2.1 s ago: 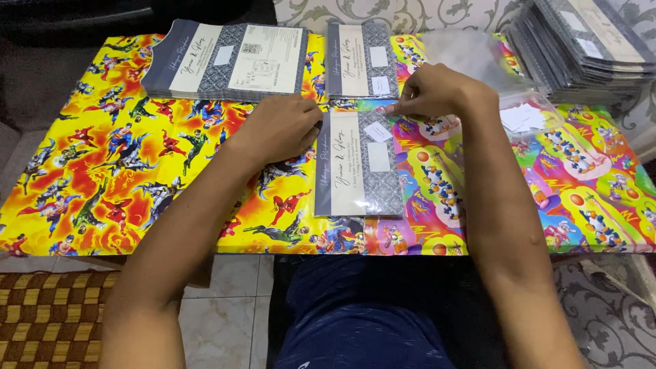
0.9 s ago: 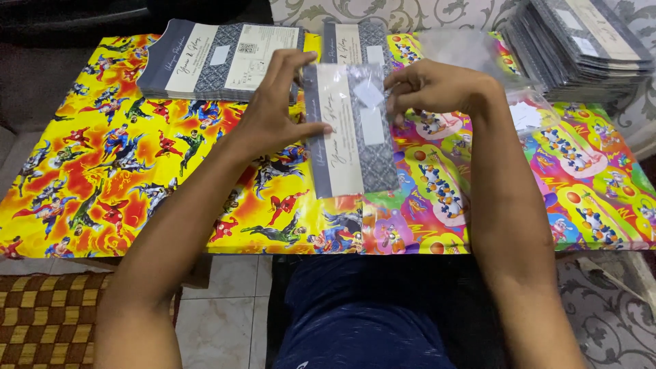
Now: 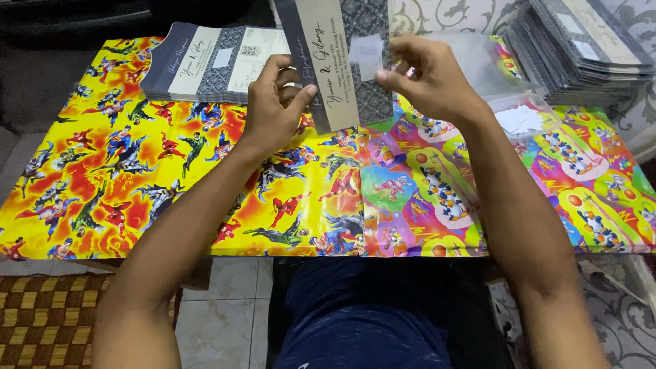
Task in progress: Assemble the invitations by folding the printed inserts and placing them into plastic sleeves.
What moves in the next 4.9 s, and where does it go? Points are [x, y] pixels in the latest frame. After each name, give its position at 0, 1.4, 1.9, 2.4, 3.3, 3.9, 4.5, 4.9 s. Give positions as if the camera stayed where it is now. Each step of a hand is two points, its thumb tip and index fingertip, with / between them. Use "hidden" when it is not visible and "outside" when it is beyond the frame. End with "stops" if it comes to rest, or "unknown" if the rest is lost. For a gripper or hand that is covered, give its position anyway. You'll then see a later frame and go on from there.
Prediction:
folded invitation in clear plastic sleeve: [337, 57] [347, 53] [359, 64] [358, 89] [356, 85] [348, 68] [347, 64] [340, 63]
left hand: [315, 86]/[298, 70] [314, 111]/[307, 88] [294, 71]/[295, 31] [309, 75]/[292, 46] [298, 75]/[293, 54] [290, 70]/[281, 62] [321, 106]/[319, 92] [315, 104]/[314, 82]
right hand: [377, 75]/[384, 65] [378, 100]/[390, 101] [404, 54]/[419, 21] [394, 100]/[391, 74] [394, 97]/[386, 76] [403, 69]/[404, 48] [387, 58]/[394, 42] [370, 94]/[372, 91]

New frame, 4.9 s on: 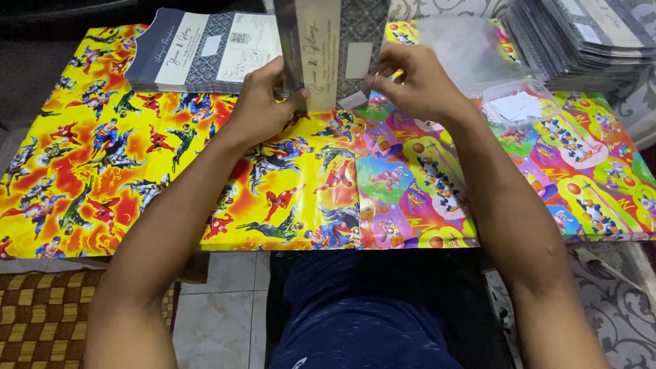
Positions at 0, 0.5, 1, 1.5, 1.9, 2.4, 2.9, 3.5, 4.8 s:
folded invitation in clear plastic sleeve: [333, 47] [329, 45] [331, 42] [350, 32] [356, 48] [353, 52] [352, 51] [353, 50] [353, 45]
left hand: [308, 92]/[306, 68] [304, 85]/[298, 64] [303, 77]/[288, 45] [307, 75]/[305, 42] [328, 103]/[321, 73] [329, 106]/[321, 75] [324, 102]/[326, 82] [329, 112]/[330, 93] [330, 116]/[326, 84]
right hand: [365, 80]/[366, 77] [370, 83]/[372, 68] [368, 92]/[373, 25] [387, 72]/[395, 27] [385, 89]/[392, 58] [387, 88]/[393, 66] [379, 93]/[391, 66] [382, 98]/[395, 93] [382, 85]/[396, 85]

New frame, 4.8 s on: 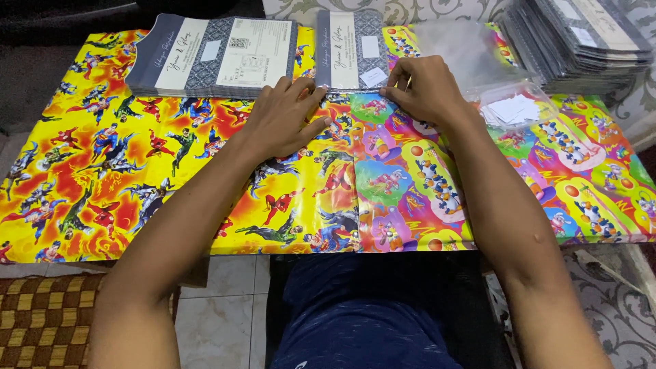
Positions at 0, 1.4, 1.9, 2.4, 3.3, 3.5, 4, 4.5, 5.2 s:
unfolded navy and cream invitation sheet: [212, 51] [212, 51] [212, 51] [213, 53] [236, 69] [251, 73] [270, 70] [285, 67] [318, 94]
left hand: [328, 120]/[324, 89] [296, 94]/[300, 83] [255, 97]/[243, 76] [254, 95]/[246, 79] [279, 82]/[278, 83] [296, 97]/[293, 94] [314, 118]/[307, 109] [272, 71]/[259, 54] [269, 90]/[247, 47]
right hand: [380, 89]/[393, 89] [377, 74]/[398, 74] [362, 84]/[378, 91] [362, 86]/[378, 92] [349, 103]/[349, 74] [343, 111]/[336, 56] [351, 107]/[336, 78] [362, 93]/[351, 34] [398, 89]/[386, 58]

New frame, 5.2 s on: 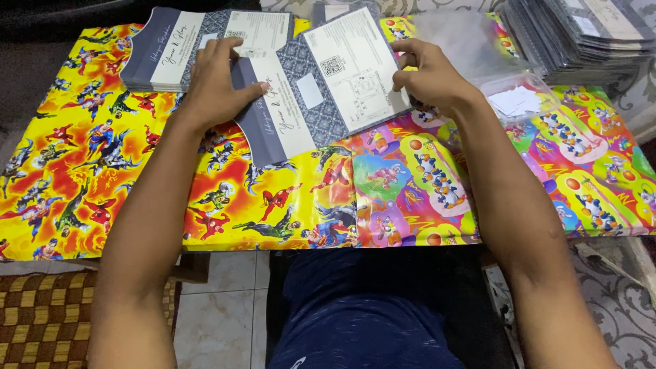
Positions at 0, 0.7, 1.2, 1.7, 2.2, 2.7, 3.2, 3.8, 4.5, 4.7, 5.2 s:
unfolded navy and cream invitation sheet: [316, 88] [319, 48] [318, 45] [304, 80] [305, 83] [314, 98] [308, 68] [314, 83] [330, 74] [329, 77] [333, 83]
left hand: [266, 84]/[242, 40] [241, 36]/[228, 13] [231, 31]/[218, 27] [219, 70]/[234, 60] [206, 81]/[203, 31] [212, 51]/[203, 31] [189, 17]/[228, 17] [261, 59]/[252, 34] [281, 79]/[275, 60] [280, 84]/[279, 66] [286, 97]/[269, 91]
right hand: [397, 81]/[386, 50] [416, 47]/[417, 26] [405, 39]/[411, 39] [398, 76]/[387, 76] [380, 82]/[388, 51] [388, 82]/[390, 81] [391, 69]/[394, 66] [377, 80]/[379, 62] [385, 58]/[385, 58] [382, 67]/[388, 72] [381, 83]/[392, 87]

